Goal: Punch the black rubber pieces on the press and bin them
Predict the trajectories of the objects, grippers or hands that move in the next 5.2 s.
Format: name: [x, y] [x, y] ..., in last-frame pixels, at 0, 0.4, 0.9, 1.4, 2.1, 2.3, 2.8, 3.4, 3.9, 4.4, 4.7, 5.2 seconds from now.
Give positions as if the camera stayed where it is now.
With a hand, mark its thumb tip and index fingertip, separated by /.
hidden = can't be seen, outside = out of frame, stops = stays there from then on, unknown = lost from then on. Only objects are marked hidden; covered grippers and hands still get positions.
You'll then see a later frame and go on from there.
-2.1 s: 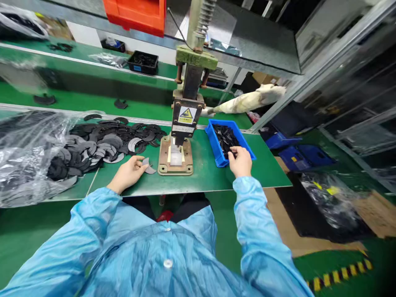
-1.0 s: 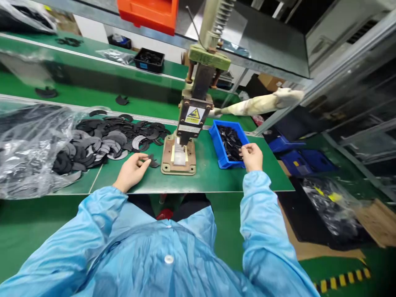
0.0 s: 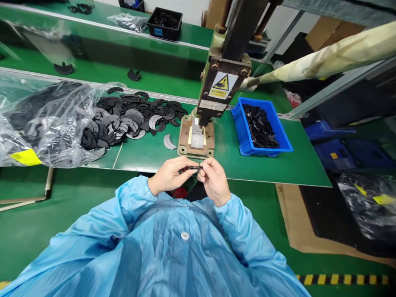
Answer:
tape-wrapped press lever: [322, 63] [322, 63] [322, 63] [287, 92] [252, 122] stops
dark crescent rubber piece: [168, 144] [168, 144] [168, 144] [168, 144] [168, 144] [170, 142] [180, 129] [195, 127] stops
thin black plastic clip: [197, 167] [197, 166] [196, 131] hidden hidden hidden hidden hidden hidden hidden hidden hidden
left hand: [194, 171]/[198, 167] [201, 172]/[196, 170] [194, 129]/[191, 128] [195, 132]/[198, 133] [171, 139]/[170, 132] [174, 147]/[171, 134] [183, 130]/[177, 130] [199, 129]/[194, 128] [200, 133]/[195, 129] [201, 133]/[196, 132] stops
right hand: [203, 162]/[203, 166] [199, 166]/[198, 167] [305, 106]/[307, 94] unknown

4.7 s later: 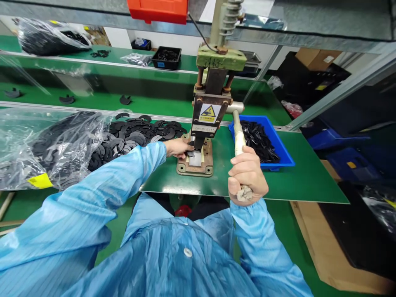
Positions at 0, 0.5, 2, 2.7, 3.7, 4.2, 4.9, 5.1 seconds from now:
tape-wrapped press lever: [239, 142] [240, 142] [238, 140] [237, 140] [237, 141] [238, 140] [285, 95] [285, 95]
dark crescent rubber piece: [191, 148] [191, 148] hidden hidden hidden hidden [178, 159] [175, 172]
dark crescent rubber piece: hidden hidden hidden [175, 136] [188, 144] [188, 145] [179, 148] [176, 158]
thin black plastic clip: hidden hidden [194, 151] [194, 151] [194, 151] [194, 151] [185, 153] [184, 165]
left hand: [197, 150]/[192, 150] [197, 149]/[191, 151] [162, 143]/[164, 136] [176, 139]/[175, 140] [192, 147]/[187, 146] [194, 148]/[186, 146] [185, 150]/[177, 152] [183, 162]/[174, 164]
right hand: [229, 177]/[232, 181] [229, 176]/[233, 182] [229, 174]/[233, 179] [229, 174]/[233, 179] [229, 174]/[233, 179] [232, 176]/[235, 181] [239, 137]/[257, 120] [193, 172]/[195, 161]

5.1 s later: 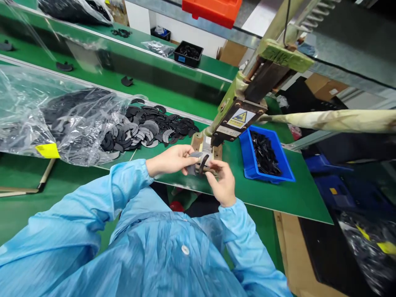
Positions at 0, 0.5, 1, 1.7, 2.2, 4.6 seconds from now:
dark crescent rubber piece: [194, 168] hidden hidden [202, 186] [203, 185] hidden
dark crescent rubber piece: [196, 155] [214, 172] [215, 173] [218, 178] [220, 176] [190, 103]
thin black plastic clip: [203, 163] [209, 173] [208, 176] [207, 184] [210, 182] hidden
left hand: [205, 160]/[193, 160] [206, 173]/[195, 175] [206, 172]/[195, 177] [209, 175]/[192, 178] [212, 180]/[196, 179] [172, 161]/[172, 159]
right hand: [209, 171]/[213, 162] [206, 178]/[206, 177] [206, 179]/[205, 179] [207, 184]/[208, 181] [208, 185]/[207, 182] unknown

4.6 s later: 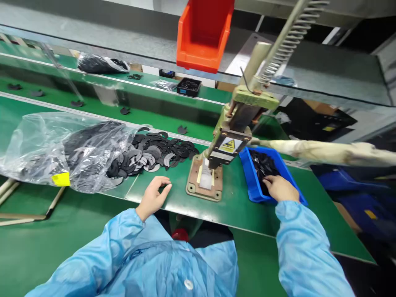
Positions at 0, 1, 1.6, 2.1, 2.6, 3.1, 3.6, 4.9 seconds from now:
tape-wrapped press lever: [316, 151] [316, 151] [311, 156] [256, 175] stops
thin black plastic clip: hidden [208, 211] [201, 171] hidden hidden hidden hidden [205, 173]
dark crescent rubber piece: hidden hidden hidden hidden [166, 157] [180, 161] [195, 167] hidden
left hand: [168, 185]/[169, 183] [203, 218]/[208, 211] [199, 170]/[202, 171] [201, 172]/[206, 174] [169, 160]/[165, 153] [176, 162]/[176, 161] [199, 170]/[194, 164] [191, 155]/[193, 153]

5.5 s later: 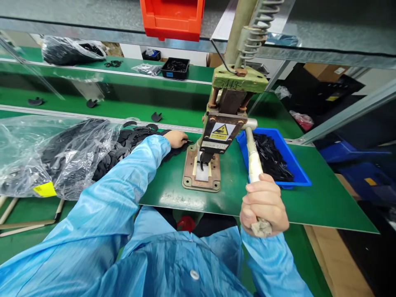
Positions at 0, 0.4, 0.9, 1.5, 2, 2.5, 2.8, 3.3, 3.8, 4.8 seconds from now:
tape-wrapped press lever: [254, 163] [254, 166] [253, 166] [250, 166] [251, 166] [250, 164] [251, 164] [322, 124] [338, 127] [338, 127]
thin black plastic clip: [202, 164] [202, 164] [202, 164] [202, 164] [202, 164] [202, 164] [202, 164] [201, 160] [201, 188] [200, 198]
dark crescent rubber piece: hidden hidden hidden hidden hidden hidden hidden [193, 166] [188, 197] [190, 204]
dark crescent rubber piece: [187, 144] [175, 152] [176, 156] [192, 159] [192, 158] [193, 159] [193, 158] [191, 158] [183, 185] [190, 198]
left hand: [184, 143]/[187, 142] [178, 149]/[177, 149] [181, 159]/[174, 160] [199, 161]/[192, 162] [198, 160]/[190, 161] [199, 161]/[190, 162] [199, 162]/[191, 162] [197, 160]/[193, 164] [194, 188]/[187, 191] [194, 193]/[181, 199]
right hand: [242, 206]/[246, 210] [242, 205]/[246, 209] [240, 203]/[246, 210] [241, 204]/[246, 208] [243, 207]/[245, 208] [244, 208]/[246, 209] [244, 206]/[246, 209] [318, 161]/[395, 98] [195, 195]/[198, 186] [196, 202]/[196, 201]

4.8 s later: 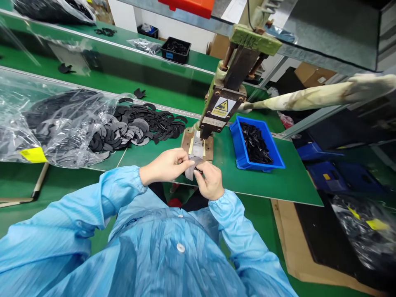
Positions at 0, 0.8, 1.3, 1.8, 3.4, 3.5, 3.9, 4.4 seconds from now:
dark crescent rubber piece: [194, 161] [179, 122] [186, 98] stops
thin black plastic clip: hidden hidden hidden hidden [235, 174] [231, 174] [205, 184] [199, 187]
left hand: [194, 163]/[183, 168] [180, 119]/[174, 123] [180, 102]/[179, 102] [178, 125]/[173, 131] unknown
right hand: [195, 172]/[195, 171] [220, 169]/[221, 161] [221, 171]/[219, 166] [251, 150]/[251, 148] [231, 175]/[233, 173] [226, 174]/[228, 172] [201, 187]/[204, 184] [204, 193]/[199, 185]

